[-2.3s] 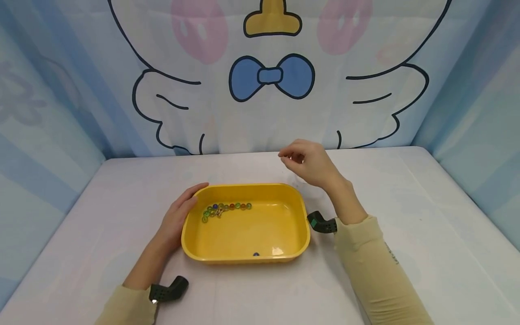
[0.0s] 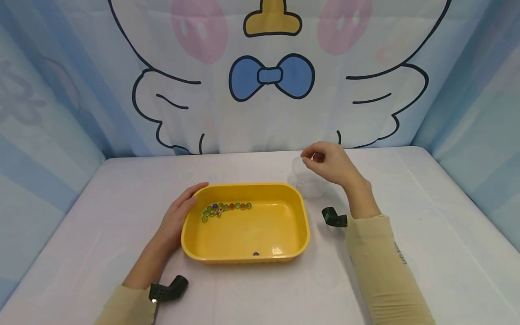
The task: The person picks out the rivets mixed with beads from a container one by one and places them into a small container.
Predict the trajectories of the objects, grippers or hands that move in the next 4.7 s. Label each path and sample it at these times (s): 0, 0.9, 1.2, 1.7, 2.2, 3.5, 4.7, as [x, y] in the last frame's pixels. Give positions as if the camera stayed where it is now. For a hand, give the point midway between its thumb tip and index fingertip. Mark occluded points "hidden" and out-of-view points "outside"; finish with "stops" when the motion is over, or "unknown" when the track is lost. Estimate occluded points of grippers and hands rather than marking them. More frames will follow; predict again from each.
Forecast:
right hand: [305, 159] [288, 157] [280, 158] [267, 163] [254, 173] [235, 201] [225, 214]

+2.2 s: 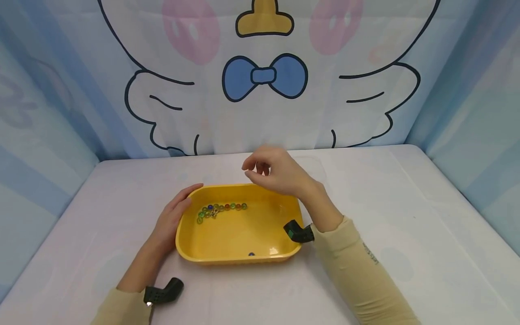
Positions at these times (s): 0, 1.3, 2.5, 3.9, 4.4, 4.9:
right hand: [248, 173] [230, 202] [221, 215] [220, 223] [226, 222] [227, 218]

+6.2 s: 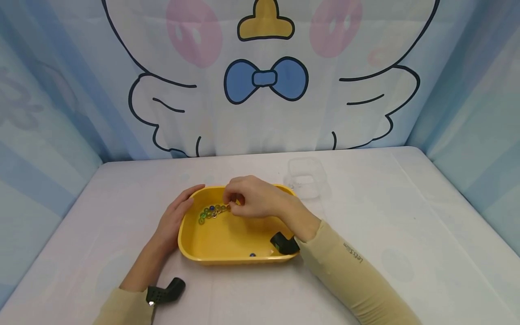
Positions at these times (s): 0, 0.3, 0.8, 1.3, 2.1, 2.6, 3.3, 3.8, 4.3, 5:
small silver rivet: [228, 206] [229, 204] [230, 197] [240, 187] [257, 175] [268, 168] [281, 165] [287, 163] [294, 163] hidden
right hand: [231, 205] [232, 203] [233, 198] [243, 187] [259, 176] [271, 169] [283, 166] [290, 164] [298, 163] [303, 165]

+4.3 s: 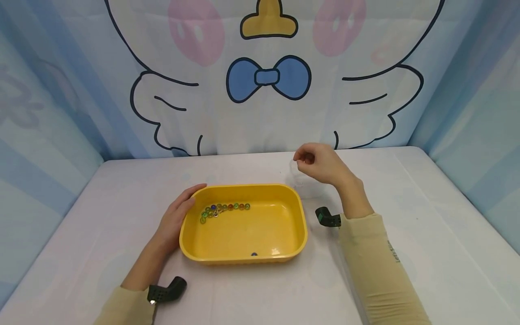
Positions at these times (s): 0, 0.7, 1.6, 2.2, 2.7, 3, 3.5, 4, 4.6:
right hand: [300, 162] [305, 164] [301, 161] [294, 158] [278, 163] [275, 162] [260, 170] [248, 179] [237, 194]

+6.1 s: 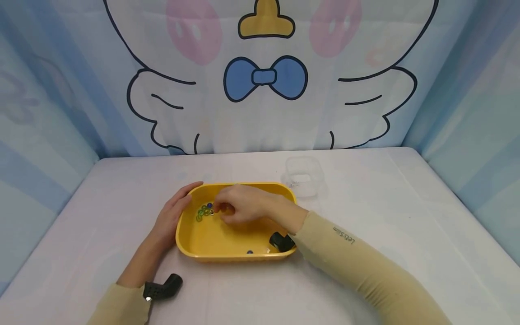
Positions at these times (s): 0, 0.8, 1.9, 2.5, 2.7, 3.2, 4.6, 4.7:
small silver rivet: hidden hidden hidden [218, 210] [219, 210] [222, 211] [232, 192] [234, 189]
right hand: [221, 215] [219, 214] [226, 220] [228, 218] [228, 217] [228, 213] [235, 193] [236, 190]

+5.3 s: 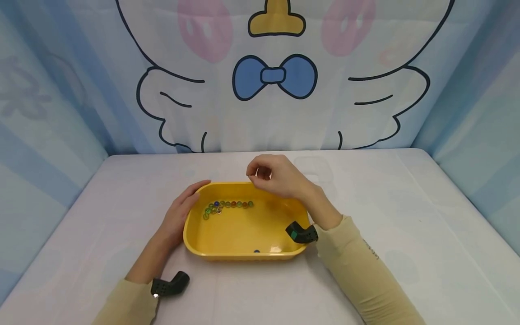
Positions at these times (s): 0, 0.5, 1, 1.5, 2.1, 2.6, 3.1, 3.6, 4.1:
small silver rivet: [249, 177] [264, 167] [276, 162] [285, 161] [293, 160] [298, 161] [304, 162] hidden hidden
right hand: [252, 178] [267, 169] [279, 163] [288, 163] [296, 162] [301, 163] [307, 163] [307, 162] [303, 160]

